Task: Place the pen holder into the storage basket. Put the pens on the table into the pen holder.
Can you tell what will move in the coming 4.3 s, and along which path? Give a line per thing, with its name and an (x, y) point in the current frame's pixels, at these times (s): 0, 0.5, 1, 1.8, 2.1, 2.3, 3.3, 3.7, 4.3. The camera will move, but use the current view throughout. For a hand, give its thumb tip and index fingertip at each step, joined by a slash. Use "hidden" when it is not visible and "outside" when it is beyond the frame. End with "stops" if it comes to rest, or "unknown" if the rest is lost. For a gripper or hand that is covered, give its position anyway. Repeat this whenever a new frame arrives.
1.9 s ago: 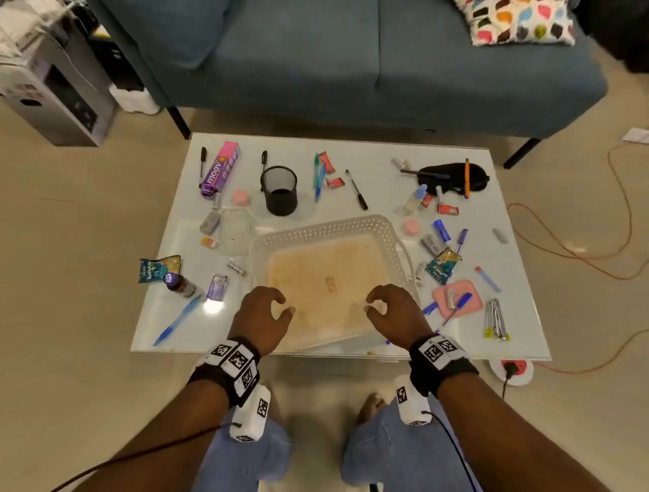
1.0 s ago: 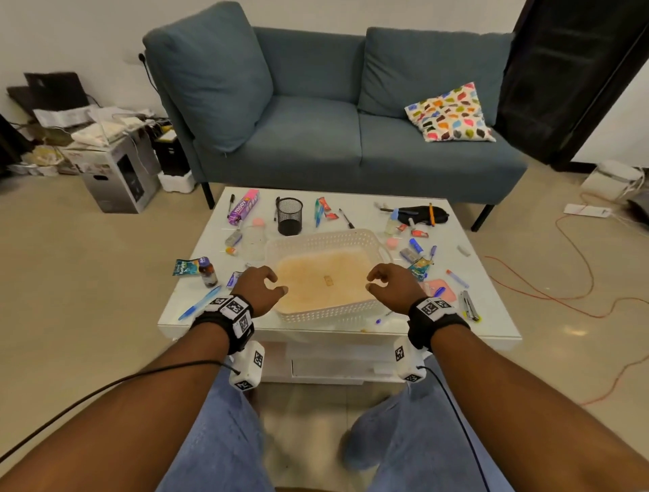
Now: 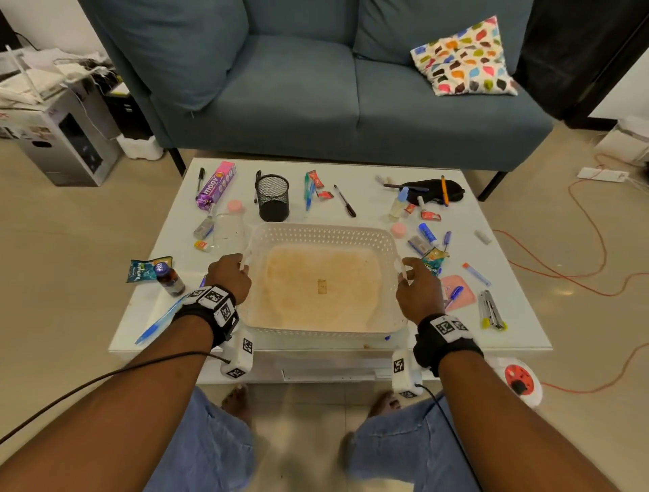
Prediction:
black mesh pen holder: (272, 198) (272, 198) (272, 198) (263, 178) (299, 237) (295, 280) (287, 294) stops
light blue pen: (160, 322) (160, 322) (160, 322) (160, 322) (160, 322) (160, 322) (160, 322) (160, 322) (181, 306)
left hand: (246, 268)/(238, 258) (243, 270)/(241, 263) (244, 265)/(242, 273) (244, 264)/(245, 271) (244, 263)/(244, 271) (247, 263)/(245, 275) (245, 266)/(232, 275) (182, 305)/(168, 303) (182, 318)/(165, 307)
right hand: (404, 280)/(405, 262) (397, 287)/(403, 270) (303, 215)/(307, 201) (271, 186)/(279, 182) (306, 252)/(316, 246) (298, 295)/(309, 287) (286, 321)/(304, 275) (297, 321)/(313, 274) (295, 319)/(306, 281)

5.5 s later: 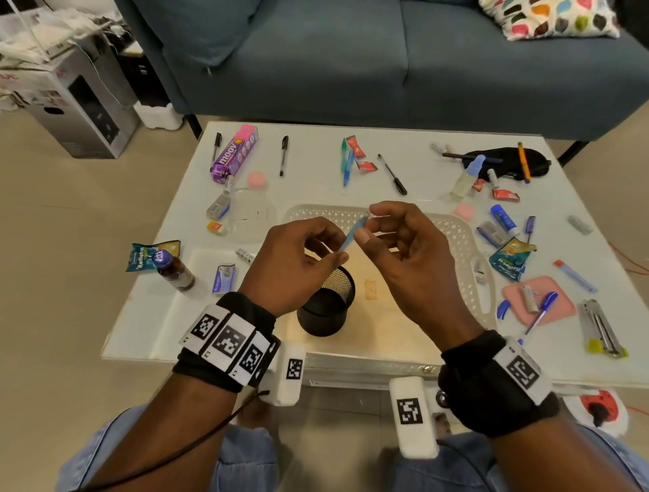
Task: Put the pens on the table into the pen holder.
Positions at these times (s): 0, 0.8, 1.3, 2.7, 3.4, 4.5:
light blue pen: (350, 236) (329, 291) stops
black capped ballpoint pen: (392, 174) (392, 174) (392, 174) (370, 217) (315, 233) (331, 281)
left hand: (345, 252)/(343, 245) (315, 265)/(320, 258) (311, 263)/(319, 264) (327, 242)/(316, 221) (326, 230)/(322, 179) (306, 262)/(318, 256)
right hand: (363, 232)/(374, 211) (348, 263)/(354, 255) (394, 177)/(407, 176) (400, 212)/(398, 198) (376, 219)/(385, 191) (348, 165)/(357, 167)

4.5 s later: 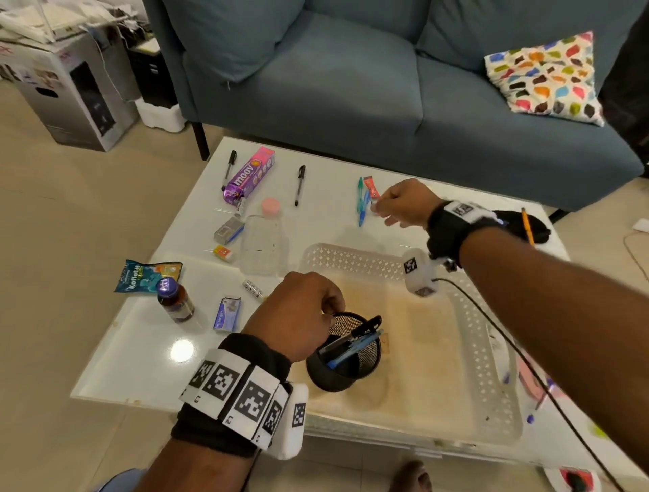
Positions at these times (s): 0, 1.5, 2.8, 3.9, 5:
translucent blue pen: (364, 206) (435, 257) (344, 329) (357, 334) hidden
black capped ballpoint pen: (299, 185) (299, 185) (299, 185) (299, 185) (390, 282)
left hand: (330, 312)/(344, 308) (348, 306)/(346, 300) (356, 333)/(364, 304) (308, 193)/(296, 187) (382, 321)/(389, 308)
right hand: (373, 209)/(380, 212) (424, 304)/(424, 309) (404, 320)/(409, 302) (411, 313)/(412, 309) (432, 268)/(432, 253)

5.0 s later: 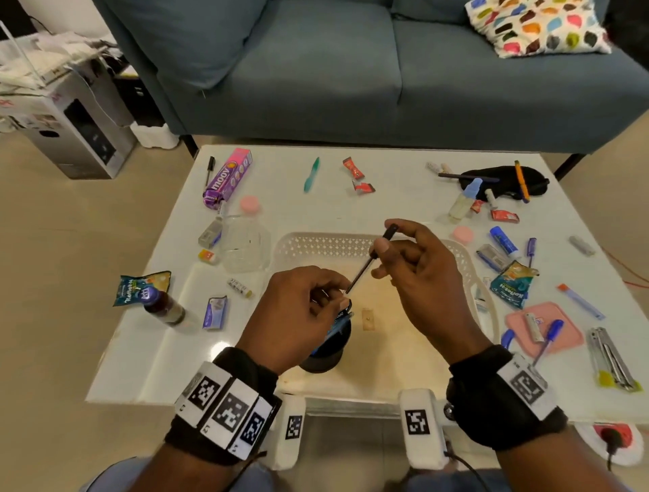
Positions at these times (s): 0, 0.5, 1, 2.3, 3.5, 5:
black mesh pen holder: (327, 347) (327, 347) (327, 347) (317, 327) (321, 342) (315, 334)
black capped ballpoint pen: (370, 260) (344, 291) (328, 319) hidden hidden hidden
black capped ballpoint pen: (209, 171) (209, 171) (209, 171) (213, 171) (345, 254) hidden
left hand: (343, 299)/(349, 286) (301, 289)/(302, 284) (299, 290)/(303, 291) (205, 189)/(192, 189) (331, 285)/(331, 280) (299, 298)/(306, 297)
right hand: (383, 240)/(386, 225) (342, 271)/(357, 256) (325, 305)/(332, 293) (338, 275)/(327, 301) (366, 242)/(352, 250) (309, 170)/(315, 176)

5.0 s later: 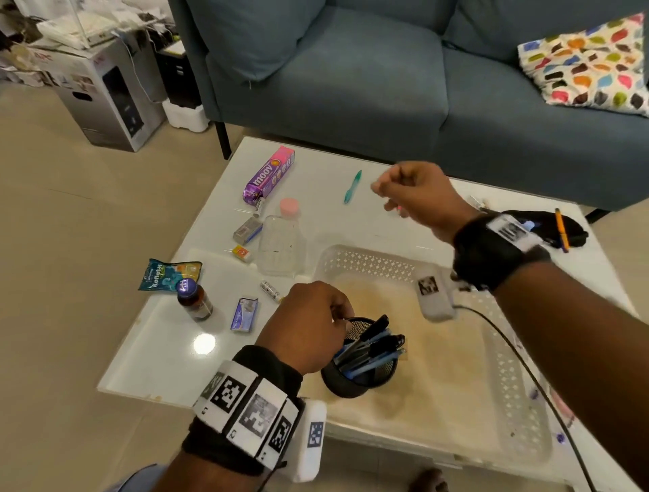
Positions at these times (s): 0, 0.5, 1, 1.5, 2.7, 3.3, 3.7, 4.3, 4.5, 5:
teal green pen: (353, 187) (351, 191) (356, 203) (358, 204) (431, 292) (361, 351) (368, 344) stops
orange pen: (561, 230) (561, 230) (561, 230) (561, 230) (561, 230) (561, 230) (561, 230) (566, 227) (573, 232) (586, 209)
left hand: (347, 317)/(354, 317) (346, 316)/(357, 310) (349, 317)/(359, 314) (351, 318)/(360, 315) (419, 313)/(427, 277) (383, 321)/(386, 315) (398, 325)/(385, 319) (380, 314)/(382, 317) (385, 319)/(386, 324) (386, 315)/(386, 318)
right hand: (372, 185)/(375, 192) (346, 200)/(344, 186) (362, 206)/(359, 197) (356, 214)/(354, 204) (437, 295)/(440, 282) (456, 293)/(453, 286) (510, 272)/(504, 268) (552, 240)/(575, 254) (555, 245)/(570, 253) (586, 231)/(588, 233)

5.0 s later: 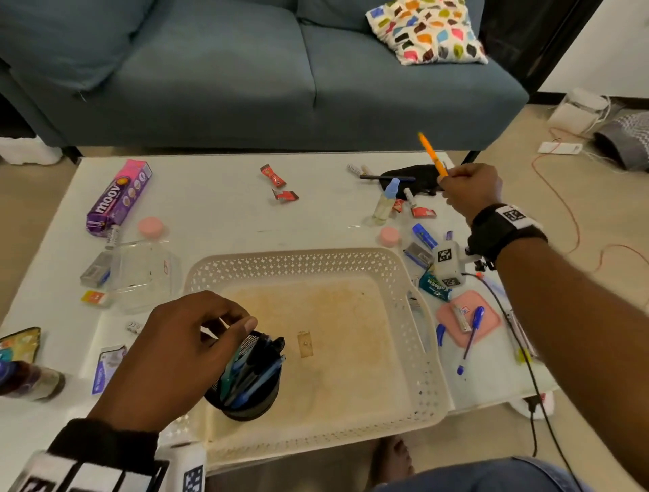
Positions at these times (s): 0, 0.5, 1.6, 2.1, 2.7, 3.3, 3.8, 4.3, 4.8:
orange pen: (433, 156) (296, 259) (216, 372) (221, 361) (224, 360) (224, 365) (222, 371) (219, 363) hidden
slim dark pen: (386, 178) (386, 178) (386, 178) (386, 178) (381, 178) (384, 189) (387, 137) (335, 259) (315, 321)
left hand: (249, 322)/(249, 326) (229, 305)/(226, 279) (235, 322)/(233, 320) (246, 316)/(237, 294) (226, 308)/(227, 307) (236, 304)/(232, 310) (239, 311)/(234, 321) (222, 311)/(214, 299) (288, 344)/(289, 315)
right hand: (439, 176)/(441, 178) (362, 255)/(350, 244) (323, 273)/(316, 266) (419, 180)/(415, 186) (392, 188)/(398, 182) (400, 191)/(404, 191) (399, 156)/(401, 154) (366, 287)/(370, 267) (303, 329)/(318, 302)

